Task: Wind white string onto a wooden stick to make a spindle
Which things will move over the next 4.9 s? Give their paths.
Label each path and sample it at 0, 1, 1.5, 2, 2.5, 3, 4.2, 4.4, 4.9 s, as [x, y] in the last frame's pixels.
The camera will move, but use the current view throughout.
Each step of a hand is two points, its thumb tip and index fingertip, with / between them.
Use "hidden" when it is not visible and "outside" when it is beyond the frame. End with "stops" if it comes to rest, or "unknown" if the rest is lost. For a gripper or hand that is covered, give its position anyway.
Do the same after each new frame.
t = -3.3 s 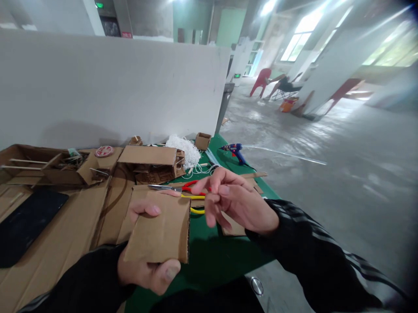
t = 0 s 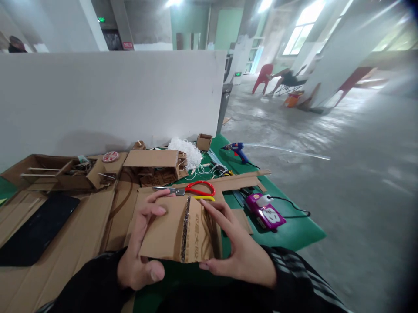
folded cardboard strip: [186, 230] [189, 251] [189, 248] [194, 252] [193, 252] [190, 249] [191, 250] [197, 257] [197, 257]
left hand: [162, 282]/[163, 213] [168, 298]/[170, 232] [170, 289]/[170, 232] [164, 289]/[171, 241] [164, 288]/[171, 241] [166, 273]/[169, 237] [167, 249]/[163, 232] [166, 256]/[160, 227] [195, 233]/[199, 221]
right hand: [203, 266]/[201, 202] [216, 282]/[204, 226] [219, 275]/[204, 223] [229, 279]/[208, 228] [227, 280]/[206, 229] [219, 284]/[201, 238] [203, 239]/[198, 232] [211, 224]/[204, 222] [200, 225]/[199, 229]

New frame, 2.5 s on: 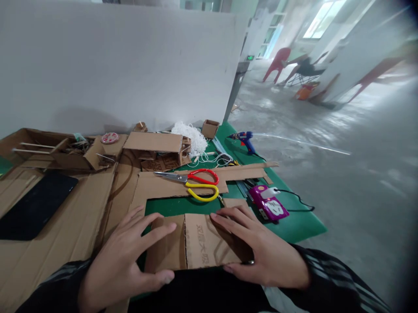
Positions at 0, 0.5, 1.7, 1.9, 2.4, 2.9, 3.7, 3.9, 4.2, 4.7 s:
folded cardboard strip: [200, 242] [197, 240] [198, 239] [207, 250] stops
left hand: [164, 270]/[173, 226] [167, 256]/[170, 222] [168, 234]/[165, 217] [168, 240]/[161, 212] [204, 223]/[208, 210] [194, 213]/[194, 220] [194, 204]/[195, 201] [190, 201]/[192, 204] [186, 200]/[187, 205] [119, 157]/[125, 164]
right hand: [228, 267]/[210, 217] [222, 271]/[204, 225] [207, 227]/[200, 219] [217, 213]/[208, 210] [210, 215]/[208, 218] [199, 213]/[203, 215] [210, 196]/[200, 205] [206, 198]/[196, 204] [205, 199]/[196, 205] [218, 189]/[204, 180]

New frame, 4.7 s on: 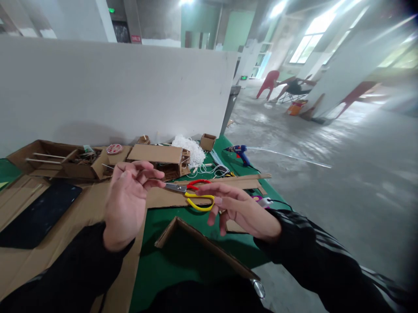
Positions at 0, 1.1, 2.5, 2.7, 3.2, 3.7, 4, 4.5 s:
left hand: [131, 168]/[136, 174] [175, 182]/[172, 190] [191, 221]/[184, 226] [177, 201]/[168, 206] [223, 229]/[206, 225] [175, 219]/[164, 218] [181, 214]/[171, 215] [209, 232]/[201, 235]
right hand: [214, 197]/[202, 189] [257, 195]/[269, 215] [222, 231]/[215, 212] [231, 226]/[234, 236] [188, 298]/[206, 295] [221, 233]/[218, 217] [206, 240]/[218, 252] [194, 253]/[203, 257]

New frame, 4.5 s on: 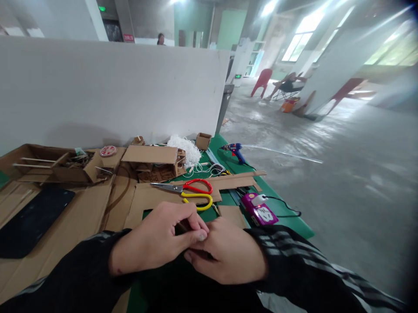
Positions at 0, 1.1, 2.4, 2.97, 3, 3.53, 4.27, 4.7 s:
tangled bundle of white string: [185, 150] [185, 150] [185, 150] [185, 150] [185, 150] [180, 145] [182, 137] [182, 130]
left hand: [204, 231]/[196, 236] [181, 210]/[183, 214] [127, 176]/[120, 190] [77, 155]/[74, 161] [77, 156]/[73, 162] [81, 144]/[78, 145] [145, 162]/[160, 147] [139, 167]/[158, 152]
right hand: [190, 254]/[199, 256] [191, 210]/[176, 202] [214, 187]/[208, 193] [214, 177]/[209, 182] [213, 174]/[208, 178] [184, 150]/[185, 146] [182, 137]/[184, 135] [182, 133]/[183, 130]

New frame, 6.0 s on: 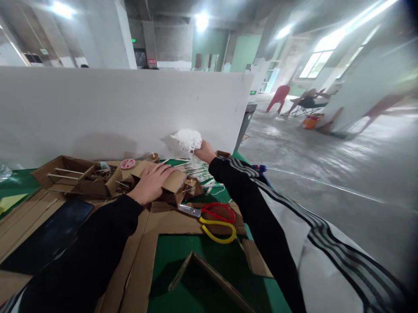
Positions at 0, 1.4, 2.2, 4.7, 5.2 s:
folded cardboard strip: [214, 280] [208, 251] [220, 290] stops
tangled bundle of white string: hidden [252, 165] [239, 197] hidden [305, 310]
wooden stick wound with white string: hidden [243, 131] [208, 176] [217, 289] [143, 295]
left hand: [158, 185]/[175, 169] [194, 240]/[194, 241] [223, 205]/[221, 198] outside/[242, 291] [156, 280]/[163, 273]

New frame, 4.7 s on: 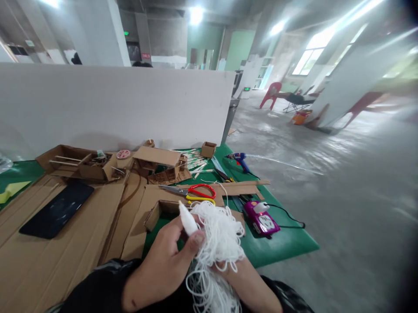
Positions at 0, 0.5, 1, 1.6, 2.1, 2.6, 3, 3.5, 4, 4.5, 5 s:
tangled bundle of white string: hidden [254, 242] [232, 239] [243, 240] stops
wooden stick wound with white string: [189, 223] [139, 228] [136, 236] [183, 226] [185, 227] [184, 232] [183, 229] [178, 234] [174, 239] [178, 235] [192, 241]
left hand: [202, 233]/[206, 224] [147, 217]/[153, 219] [141, 222]/[153, 222] [181, 219]/[186, 211] [187, 236]/[194, 239] [186, 240]/[192, 245] [183, 240]/[189, 243] [187, 241]/[187, 251] [185, 242]/[183, 232] [186, 241]/[184, 230] [199, 249]/[194, 234]

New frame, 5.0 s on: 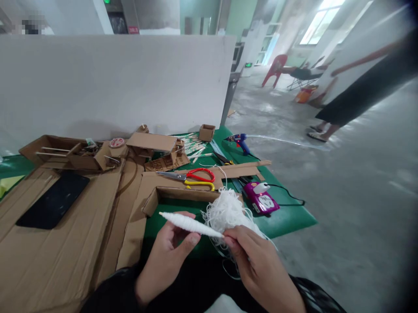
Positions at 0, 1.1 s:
right hand: [227, 239]/[222, 245] [228, 243]/[226, 254]

